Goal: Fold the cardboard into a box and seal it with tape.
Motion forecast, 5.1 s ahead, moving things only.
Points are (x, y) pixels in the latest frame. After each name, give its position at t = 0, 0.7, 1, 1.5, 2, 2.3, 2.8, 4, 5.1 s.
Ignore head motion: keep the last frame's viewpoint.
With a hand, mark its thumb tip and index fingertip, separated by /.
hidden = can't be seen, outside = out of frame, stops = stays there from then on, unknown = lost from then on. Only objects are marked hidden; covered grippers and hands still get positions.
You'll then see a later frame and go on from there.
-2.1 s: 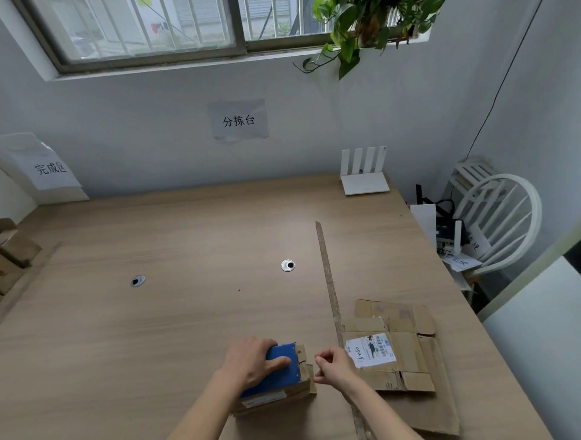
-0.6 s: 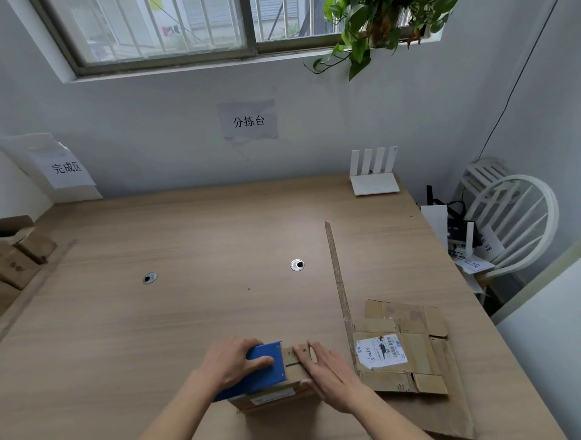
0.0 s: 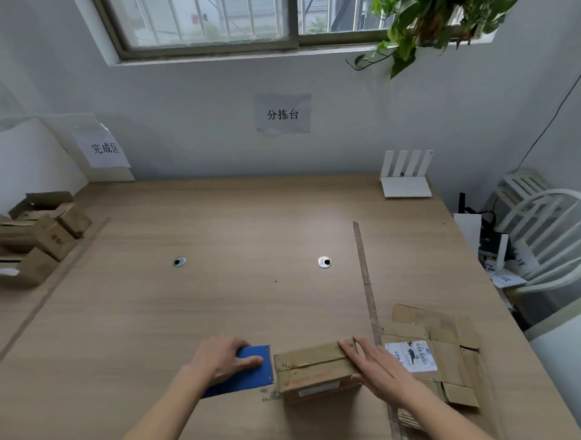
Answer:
blue tape dispenser: (243, 370) (245, 380) (224, 389) (253, 377) (244, 384) (224, 373) (250, 362) (289, 319) (273, 359)
narrow cardboard box with orange print: (316, 370) (318, 366) (318, 368) (322, 368) (321, 369) (314, 341) (313, 334) stops
left hand: (262, 357)/(246, 357) (259, 366)/(250, 361) (238, 374)/(235, 366) (266, 360)/(250, 365) (257, 370)/(244, 367) (238, 378)/(235, 354) (254, 364)/(250, 343) (296, 323)/(293, 295) (289, 342)/(281, 337)
right hand: (351, 373)/(341, 336) (278, 406)/(272, 358) (273, 404)/(276, 365) (275, 396)/(279, 359) (280, 398)/(270, 363) (293, 378)/(276, 348) (326, 367)/(303, 344) (314, 298)/(304, 296) (356, 341)/(355, 346)

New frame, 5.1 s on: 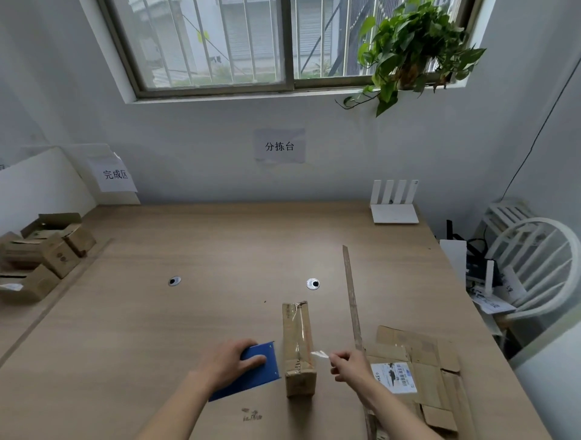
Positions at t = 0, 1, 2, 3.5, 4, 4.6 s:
blue tape dispenser: (250, 370) (265, 364) (256, 376) (228, 393) (228, 393) (235, 395)
left hand: (265, 354)/(260, 351) (279, 355)/(270, 347) (267, 366)/(256, 363) (288, 362)/(288, 341) (300, 365)/(297, 342) (256, 402)/(242, 373)
right hand: (332, 358)/(331, 362) (322, 367)/(344, 359) (293, 358)/(302, 345) (313, 351)/(320, 329) (304, 359)/(307, 334) (303, 357)/(308, 334)

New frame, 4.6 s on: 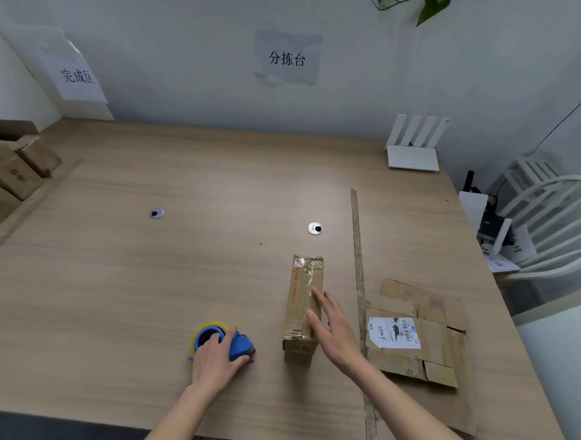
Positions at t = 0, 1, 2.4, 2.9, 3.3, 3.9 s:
blue tape dispenser: (225, 345) (224, 275) (256, 327) (282, 319) (289, 320) (256, 315)
narrow cardboard box with orange print: (303, 307) (297, 320) (298, 295) (320, 287) (325, 289) (328, 289)
left hand: (248, 350)/(233, 319) (233, 278)/(237, 243) (272, 320)/(271, 308) (298, 313)/(297, 295) (300, 313)/(296, 295) (270, 321)/(273, 296)
right hand: (307, 311)/(313, 286) (258, 266)/(253, 266) (294, 319)/(317, 307) (320, 315)/(334, 283) (313, 318)/(332, 287) (318, 319)/(335, 289)

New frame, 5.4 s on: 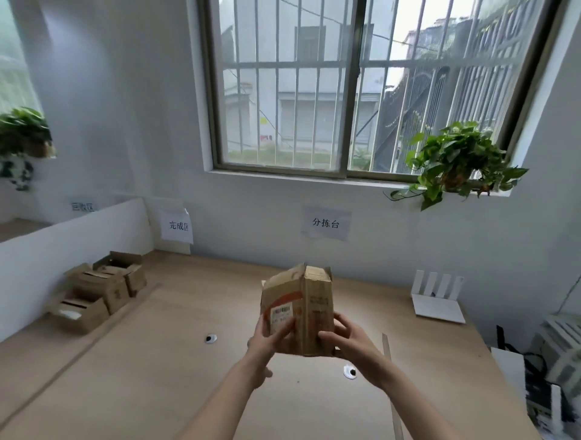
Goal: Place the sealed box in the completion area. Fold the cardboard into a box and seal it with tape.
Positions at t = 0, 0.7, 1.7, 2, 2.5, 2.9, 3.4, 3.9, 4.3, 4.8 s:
narrow cardboard box with orange print: (298, 310) (0, 333) (1, 315) (21, 314) (33, 306) (9, 292) outside hidden hidden hidden
left hand: (297, 319)/(278, 308) (58, 349)/(45, 321) outside (26, 328)/(25, 319) (34, 324)/(36, 312) (38, 301)/(41, 286) (85, 261)/(95, 240) (198, 271)/(214, 232) (378, 417)/(384, 347) outside/(483, 438)
right hand: (318, 336)/(320, 316) (76, 334)/(96, 306) (25, 332)/(30, 320) (40, 335)/(46, 321) (51, 330)/(57, 314) (56, 305)/(67, 288) (100, 265)/(125, 244) (223, 286)/(260, 258) outside outside

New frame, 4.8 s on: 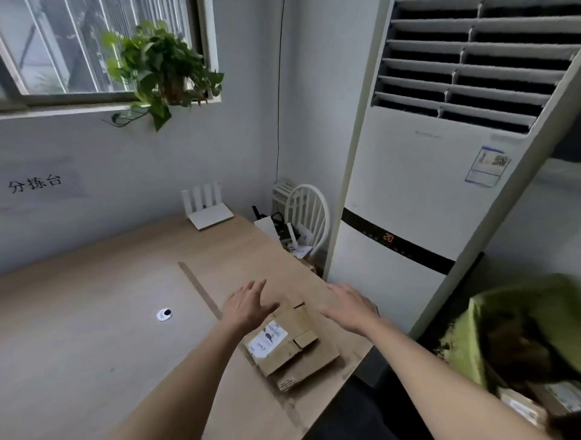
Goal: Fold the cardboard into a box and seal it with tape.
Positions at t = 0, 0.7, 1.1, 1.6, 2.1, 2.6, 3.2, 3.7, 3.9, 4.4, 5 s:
blue tape dispenser: outside outside outside outside outside outside outside outside (163, 432) (212, 426) (213, 424)
small cardboard box with white label: (278, 337) (276, 340) (272, 339) (236, 356) (235, 413) (234, 413) (225, 424) (225, 425) (224, 424) (235, 423) (236, 415)
left hand: (280, 300)/(264, 275) (265, 342)/(241, 331) (266, 338)/(236, 330) (235, 360)/(208, 347) (220, 427)/(208, 420) (218, 427)/(208, 411) outside/(203, 426) (180, 437)/(156, 423) (161, 429)/(146, 420) (221, 402)/(212, 404) (220, 402)/(215, 399)
right hand: (319, 308)/(326, 284) (286, 330)/(294, 306) (275, 324)/(288, 299) (253, 363)/(242, 319) (247, 412)/(246, 382) (243, 413)/(243, 390) (238, 420)/(232, 395) (236, 423)/(231, 398) (235, 422)/(233, 397) (242, 406)/(231, 393) (235, 399)/(226, 413)

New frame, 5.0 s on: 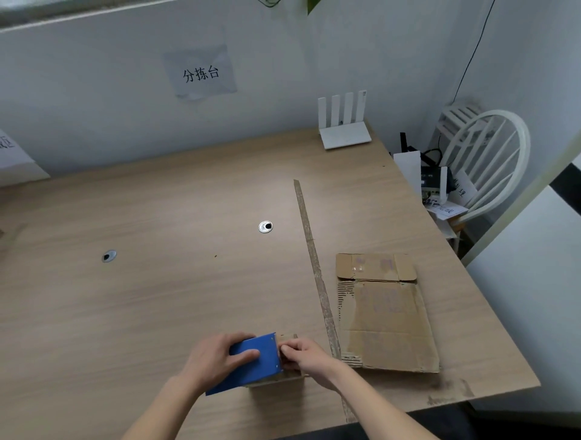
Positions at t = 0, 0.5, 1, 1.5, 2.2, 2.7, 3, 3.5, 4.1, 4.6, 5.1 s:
blue tape dispenser: (249, 362) (247, 366) (246, 363) (243, 365) (238, 367) (236, 366) (247, 351) (254, 352) (258, 351) (255, 351) (201, 368)
small cardboard box with white label: (283, 367) (283, 367) (283, 367) (283, 367) (283, 367) (283, 367) (283, 367) (283, 367) (283, 367) (279, 359) (263, 357)
left hand: (258, 349)/(260, 339) (252, 356)/(256, 336) (246, 360)/(252, 337) (243, 361)/(251, 339) (236, 367)/(247, 340) (233, 366)/(244, 341) (253, 343)/(253, 323) (261, 343)/(253, 335) (267, 338)/(261, 328) (261, 341)/(258, 328) (205, 358)/(208, 340)
right hand: (283, 348)/(271, 354) (277, 346)/(268, 360) (272, 349)/(260, 344) (263, 356)/(256, 357) (258, 357)/(250, 353) (264, 355)/(261, 358) (280, 345)/(276, 350) (309, 343)/(306, 346) (305, 361)/(307, 358) (287, 345)/(295, 342) (285, 343)/(289, 334)

